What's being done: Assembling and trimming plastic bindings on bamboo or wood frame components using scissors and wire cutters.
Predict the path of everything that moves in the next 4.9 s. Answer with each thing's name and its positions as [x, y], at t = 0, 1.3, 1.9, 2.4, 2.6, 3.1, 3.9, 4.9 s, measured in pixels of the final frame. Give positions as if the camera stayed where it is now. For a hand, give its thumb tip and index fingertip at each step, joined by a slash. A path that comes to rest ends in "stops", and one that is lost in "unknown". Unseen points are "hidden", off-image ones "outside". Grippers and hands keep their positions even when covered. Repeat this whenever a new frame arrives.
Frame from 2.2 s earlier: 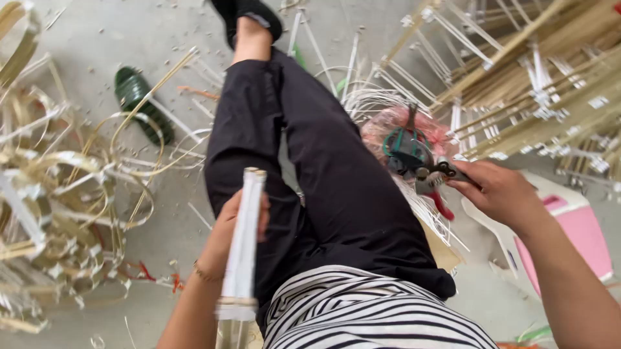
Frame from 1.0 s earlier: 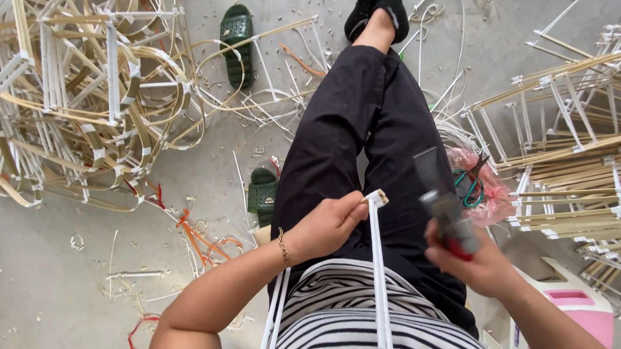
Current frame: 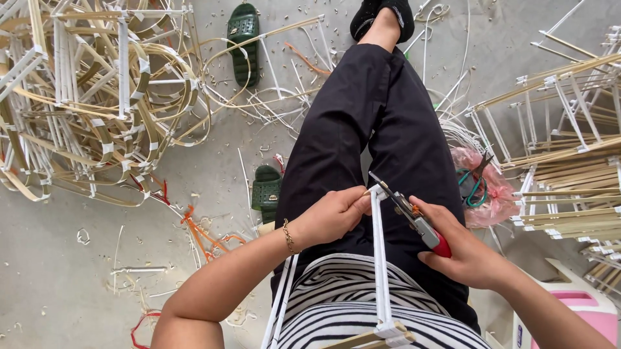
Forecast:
red-handled pruning shears: [415, 219] [457, 130] [438, 194] [425, 203] [396, 228] [392, 232] stops
U-shaped bamboo frames with white crossbars: [330, 281] [309, 203] [333, 271] [306, 159] [311, 108] [383, 134] [362, 120] hidden
left hand: [372, 198]/[367, 214] [304, 122]/[298, 83] [372, 186]/[369, 200] [217, 20]/[232, 26] [185, 13]/[194, 17] [304, 120]/[306, 101] [302, 128]/[306, 128] [332, 147]/[325, 120]
right hand: [422, 257]/[411, 197] [412, 173]/[414, 141] [436, 229]/[431, 198] [434, 233]/[441, 190] [417, 251]/[413, 211] [455, 124]/[423, 114] [499, 36]/[467, 39] [577, 160]/[590, 156]

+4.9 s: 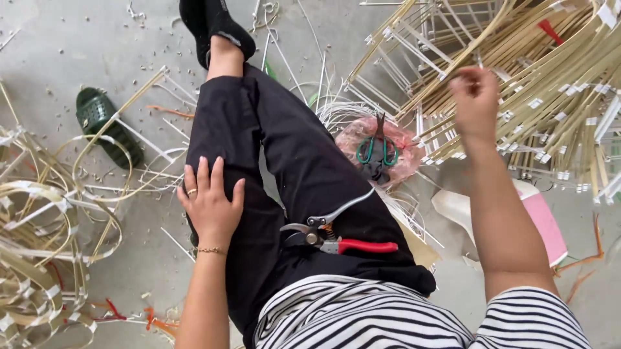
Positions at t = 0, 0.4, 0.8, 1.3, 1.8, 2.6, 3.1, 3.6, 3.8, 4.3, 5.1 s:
U-shaped bamboo frames with white crossbars: [432, 53] [432, 53] [427, 18] [392, 26] [245, 152] [218, 199] [214, 202] [226, 196] [231, 213] outside outside
left hand: [241, 181]/[218, 159] [239, 185]/[218, 165] [240, 184]/[220, 166] [241, 188]/[222, 170] [190, 188]/[221, 167] [194, 204]/[222, 215] [189, 207]/[224, 213] [196, 213]/[226, 220] [200, 216]/[229, 225] [145, 197]/[151, 156] outside/[32, 223]
right hand: [454, 81]/[462, 73] [482, 22]/outside [455, 26]/[462, 22] [412, 45]/[431, 32] [351, 118]/[353, 100] [320, 155]/[307, 129] [331, 129]/[308, 128] [332, 129]/[308, 131] [351, 107]/[310, 117] [358, 117]/[330, 134] [349, 246]/[301, 217]

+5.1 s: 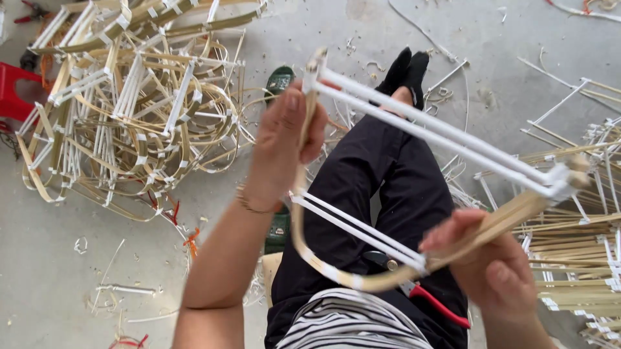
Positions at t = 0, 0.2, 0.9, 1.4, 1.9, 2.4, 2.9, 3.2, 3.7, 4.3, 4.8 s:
red-handled pruning shears: [411, 285] [411, 285] [411, 285] [411, 285] [438, 285] [434, 241] [425, 255] [409, 241] [472, 190] [483, 240] [438, 260]
U-shaped bamboo frames with white crossbars: [388, 199] [309, 203] [286, 223] [297, 216] [310, 194] [323, 277] [337, 290] [334, 286] [350, 252] [334, 275] [336, 303]
left hand: [293, 99]/[324, 106] [369, 199]/[379, 177] [389, 260]/[383, 250] [397, 259]/[395, 224] [372, 161]/[388, 134] [383, 194]/[400, 190] [386, 220]/[396, 217] [381, 217]/[391, 216] [379, 183]/[382, 126] [395, 227]/[400, 235] [385, 234]/[378, 250]
right hand: [494, 262]/[462, 221] [496, 222]/[475, 207] [407, 256]/[409, 273] [428, 247]/[417, 246] [453, 308]/[457, 281] [425, 284]/[429, 228] [419, 292]/[421, 239] [406, 269]/[411, 244] [431, 221]/[437, 190] [459, 283]/[462, 239] [437, 300]/[433, 241]

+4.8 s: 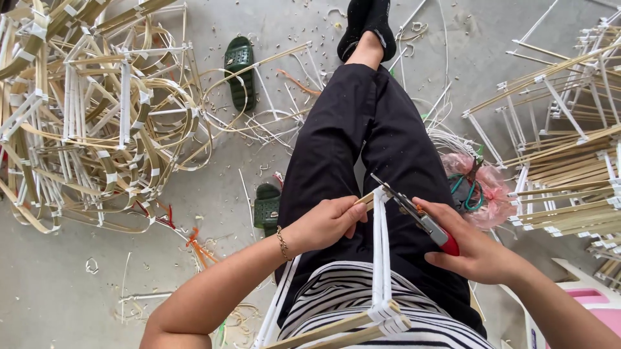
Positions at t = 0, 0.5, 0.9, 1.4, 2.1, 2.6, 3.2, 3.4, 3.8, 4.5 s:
red-handled pruning shears: [421, 219] [404, 214] [417, 183] [359, 233] [355, 239] stops
U-shaped bamboo frames with white crossbars: [328, 286] [322, 282] [316, 279] [20, 124] hidden hidden hidden hidden hidden hidden
U-shaped bamboo frames with white crossbars: hidden hidden hidden hidden [563, 98] [578, 102] [490, 70] [391, 85] [390, 129] [368, 148]
left hand: [363, 206]/[361, 222] [357, 207]/[352, 227] [327, 197]/[326, 193] [175, 71]/[130, 39] [321, 154]/[313, 131] [321, 158]/[313, 138] [327, 160]/[318, 139] [301, 143]/[309, 132] [290, 176]/[296, 151] [320, 170]/[328, 156]
right hand: [429, 258]/[415, 200] [411, 244]/[402, 207] [415, 220]/[410, 192] [384, 252]/[362, 216] [555, 138]/[571, 132] [553, 121]/[578, 117] [460, 97]/[455, 104] [426, 159]/[425, 157] [480, 134]/[479, 118] [381, 242]/[388, 173]

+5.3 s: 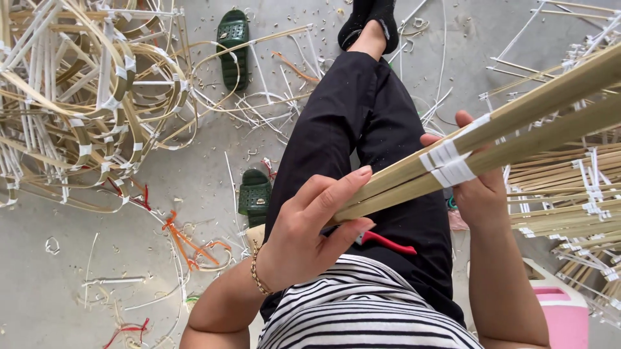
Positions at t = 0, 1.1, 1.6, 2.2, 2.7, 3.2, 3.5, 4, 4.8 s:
red-handled pruning shears: [378, 238] [378, 238] [378, 238] [378, 238] [378, 238] [370, 217] [437, 191] [425, 200] [408, 209]
U-shaped bamboo frames with white crossbars: [451, 160] [392, 158] [382, 190] [379, 199] [356, 192] [302, 242] [312, 269] [316, 276] [320, 281]
left hand: [369, 227]/[364, 171] [310, 168]/[322, 141] [306, 112]/[314, 77] [289, 119]/[315, 99] [249, 75]/[260, 68] [314, 137]/[324, 152] [343, 180]/[338, 198] [350, 188]/[338, 205] [356, 188]/[345, 215]
right hand: [452, 158]/[461, 117] [490, 142]/[493, 99] [467, 185]/[468, 136] [458, 212]/[468, 160] [421, 258]/[438, 194] [393, 232]/[395, 188] [433, 235]/[425, 213] [426, 244]/[422, 221] [417, 249]/[402, 190]

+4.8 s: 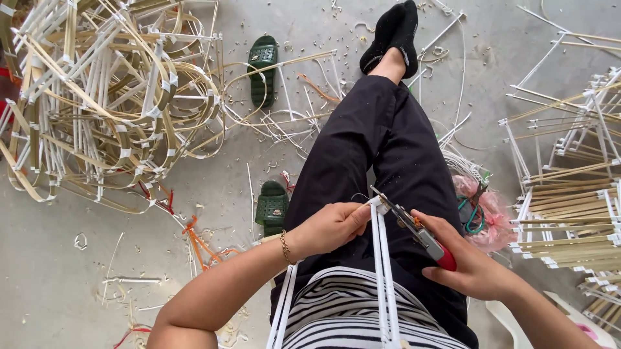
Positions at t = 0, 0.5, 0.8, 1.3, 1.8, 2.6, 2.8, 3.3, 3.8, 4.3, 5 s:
red-handled pruning shears: [419, 233] [414, 222] [407, 218] [413, 235] [427, 238] [396, 224] [396, 220] [398, 224] [401, 223] [415, 201] [358, 246]
U-shaped bamboo frames with white crossbars: [330, 296] [333, 273] [339, 268] [348, 268] [365, 274] [346, 245] [348, 238] [347, 241] [349, 244] [333, 228] [428, 97]
left hand: [369, 207]/[357, 234] [372, 198]/[361, 225] [371, 197]/[360, 225] [372, 216]/[362, 243] [385, 232]/[369, 258] [356, 206]/[345, 231] [354, 203]/[346, 227] [358, 209]/[360, 231] [362, 208]/[360, 231] [350, 187]/[353, 194] [324, 106]/[316, 69]
right hand: [426, 273]/[414, 213] [418, 258]/[410, 219] [413, 250]/[406, 225] [414, 261]/[412, 242] [433, 268]/[431, 238] [402, 253]/[396, 231] [402, 250]/[395, 228] [403, 256]/[396, 237] [409, 252]/[402, 232] [418, 238]/[417, 227] [462, 160]/[464, 147]

